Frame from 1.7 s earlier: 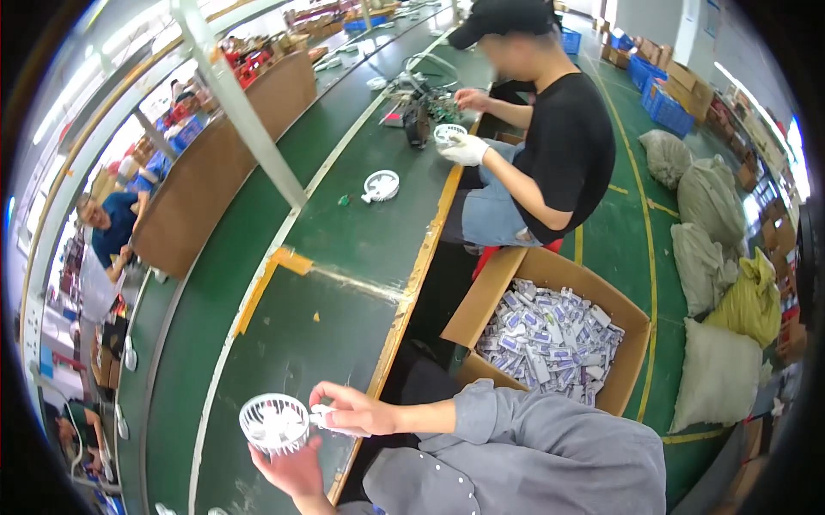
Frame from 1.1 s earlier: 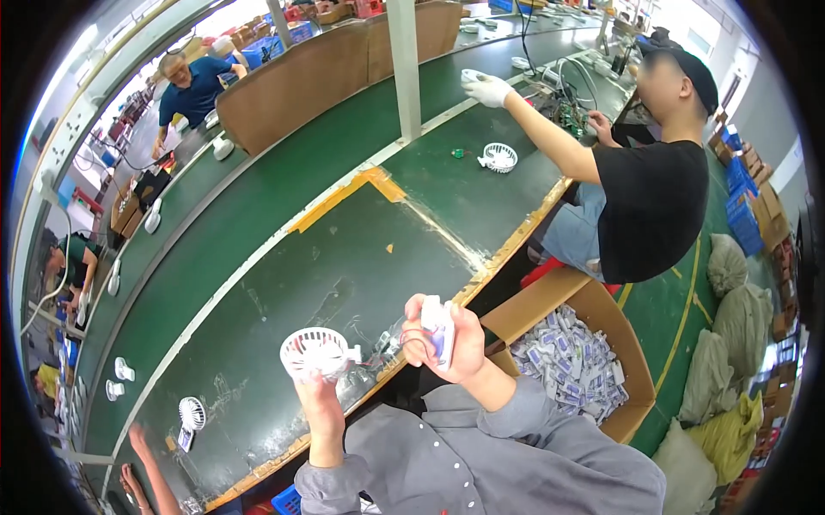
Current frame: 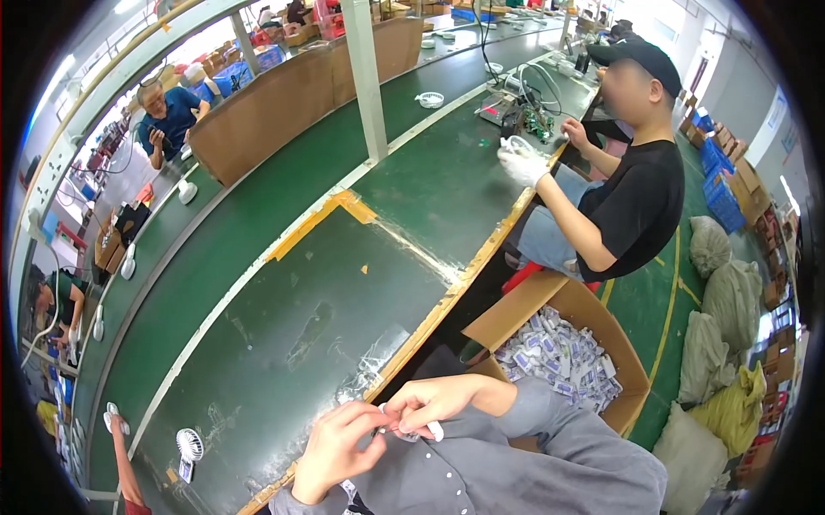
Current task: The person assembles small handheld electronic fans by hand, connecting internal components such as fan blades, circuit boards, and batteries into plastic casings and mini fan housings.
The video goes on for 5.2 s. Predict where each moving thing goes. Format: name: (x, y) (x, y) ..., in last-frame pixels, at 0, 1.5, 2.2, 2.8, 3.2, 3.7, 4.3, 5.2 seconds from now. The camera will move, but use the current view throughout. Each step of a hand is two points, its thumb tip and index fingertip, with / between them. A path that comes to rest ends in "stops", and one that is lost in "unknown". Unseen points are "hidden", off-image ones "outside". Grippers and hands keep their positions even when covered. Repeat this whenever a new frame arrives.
white fan head with circuit board: hidden (457, 401) (451, 284) (472, 267) (458, 272) (466, 261) (449, 277) (475, 212)
white fan head with circuit board: (190, 444) (190, 444) (185, 436) (197, 409) (278, 382) (275, 374) stops
white fan handle with battery: (186, 470) (186, 470) (182, 469) (218, 404) (237, 388) (250, 376) (250, 376) (240, 383)
left hand: (381, 434)/(388, 421) (330, 370)/(323, 356) (193, 430)/(167, 436) (197, 415)/(177, 401) (292, 391)/(257, 366) (392, 340)/(366, 308) (460, 287)/(442, 257) (286, 366)/(263, 328)
right hand: (398, 428)/(395, 433) (417, 382)/(371, 416) (484, 266)/(457, 258) (501, 248)/(473, 235) (493, 261)/(462, 248) (498, 265)/(477, 249) (477, 311)/(459, 319) (482, 202)/(491, 205)

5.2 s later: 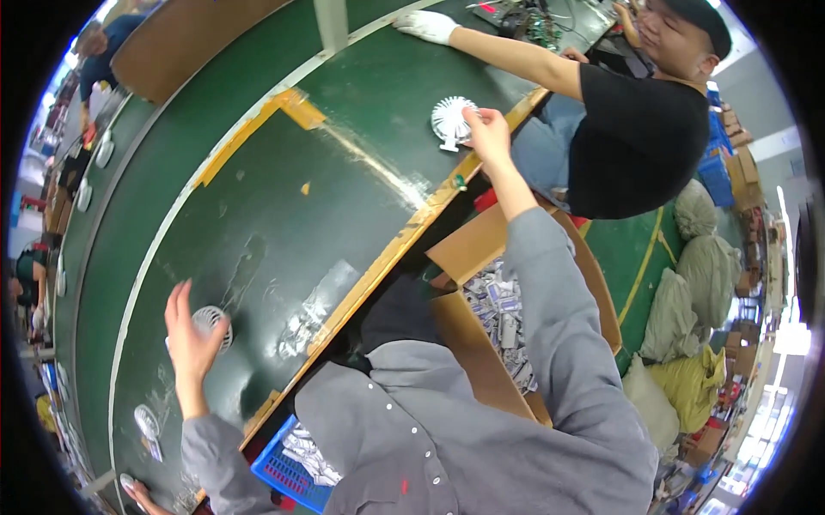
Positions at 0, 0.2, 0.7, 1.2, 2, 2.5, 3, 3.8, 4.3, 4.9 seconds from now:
white fan head with circuit board: (452, 120) (453, 104) (535, 69) (535, 69) (535, 69) (535, 69) hidden hidden hidden hidden
white fan head with circuit board: (211, 330) (213, 343) (238, 329) (236, 365) (294, 362) (335, 328) (238, 316) (355, 330) (436, 304) (446, 175)
white fan handle with battery: (174, 353) (173, 353) (261, 295) (371, 350) (363, 399) (382, 400) hidden hidden hidden hidden
white fan head with circuit board: (147, 421) (147, 421) (147, 421) (147, 421) (147, 421) (147, 421) (147, 421) (148, 423) (151, 376) (214, 336)
white fan head with circuit board: hidden hidden hidden (132, 438) (132, 438) (132, 438) (132, 438) (132, 422) (130, 369) (172, 301)
white fan handle with battery: hidden hidden hidden (145, 463) (145, 463) (145, 463) (145, 463) (138, 420) (137, 407) (163, 343)
left hand: (221, 320)/(190, 280) (226, 366)/(193, 320) (264, 363)/(194, 291) (223, 394)/(218, 333) (363, 353)/(360, 334) (359, 355)/(355, 353) (277, 347)/(270, 333) (131, 414)/(124, 428) (142, 370)/(129, 375) (224, 348)/(207, 306)
right hand: (463, 108)/(473, 112) (464, 95)/(481, 105) (352, 255)/(359, 192) (383, 331)/(348, 317) (375, 350)/(373, 336) (365, 360)/(373, 346) (539, 303)/(546, 278) (377, 292)/(312, 277) (487, 282)/(373, 256) (475, 180)/(457, 165)

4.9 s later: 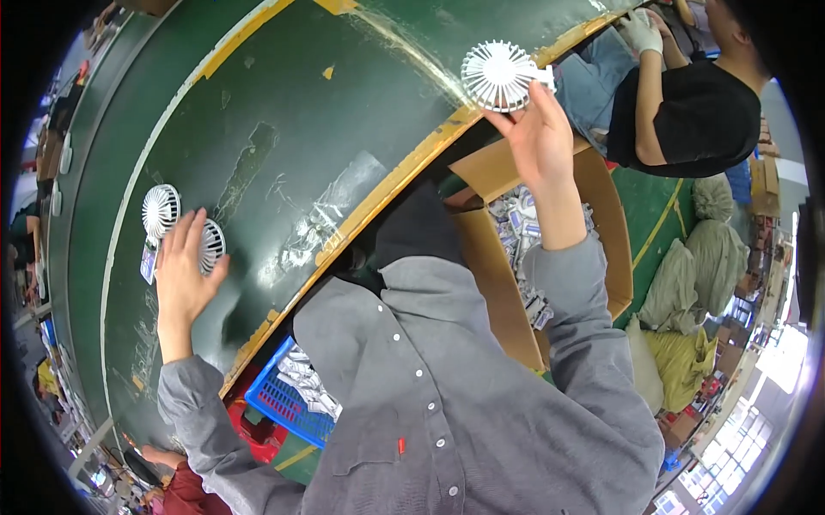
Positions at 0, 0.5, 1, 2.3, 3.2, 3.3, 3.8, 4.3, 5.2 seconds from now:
white fan head with circuit board: (498, 76) (508, 2) stops
white fan head with circuit board: (205, 246) (168, 262) (295, 306) hidden (380, 297) (398, 303) (456, 291) (497, 324) (463, 377)
white fan handle with battery: hidden (209, 239) (389, 263) (398, 315) (487, 364) (493, 363) (416, 346) (472, 351) (510, 382)
left hand: (216, 260)/(200, 211) (195, 291)/(138, 218) (345, 363)/(252, 237) (410, 304)/(356, 243) (406, 357)/(408, 352) (410, 357)/(413, 352) (393, 337)/(405, 327) (452, 366)/(458, 354) (446, 413)/(464, 403)
right hand: (537, 82)/(515, 66) (476, 25)/(486, 3) (381, 295)/(354, 246) (513, 208)/(397, 246) (424, 361)/(411, 375) (434, 366)/(421, 381) (404, 340)/(392, 365) (468, 369)/(440, 388) (501, 420)/(485, 432)

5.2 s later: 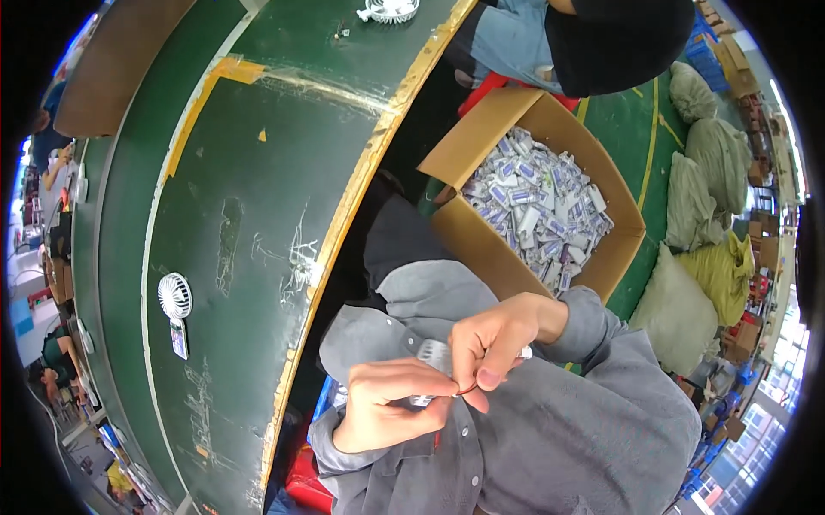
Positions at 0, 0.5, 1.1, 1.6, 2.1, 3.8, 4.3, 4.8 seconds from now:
white fan head with circuit board: (434, 359) (370, 309) (319, 214) (382, 67) (348, 14) (373, 13) stops
white fan handle with battery: (522, 353) (563, 229) hidden hidden hidden hidden hidden hidden
white fan head with circuit board: (175, 295) (175, 295) (175, 295) (182, 285) (124, 249) (255, 337) (320, 300) (423, 243)
white fan handle with battery: (179, 339) (179, 339) (179, 339) (182, 295) (203, 195) (406, 328) hidden hidden
left hand: (444, 398)/(454, 384) (356, 352)/(351, 337) (210, 101)/(177, 69) (194, 287)/(162, 287) (104, 278)/(119, 219) (352, 314)/(349, 307) (228, 289)/(204, 244) (217, 178)/(201, 134)
right hand: (491, 393)/(491, 409) (548, 205)/(540, 221) (378, 187)/(348, 156) (462, 47)/(407, 39) (368, 10)/outside (376, 313)/(396, 303) (442, 229)/(444, 162) (415, 205)/(361, 249)

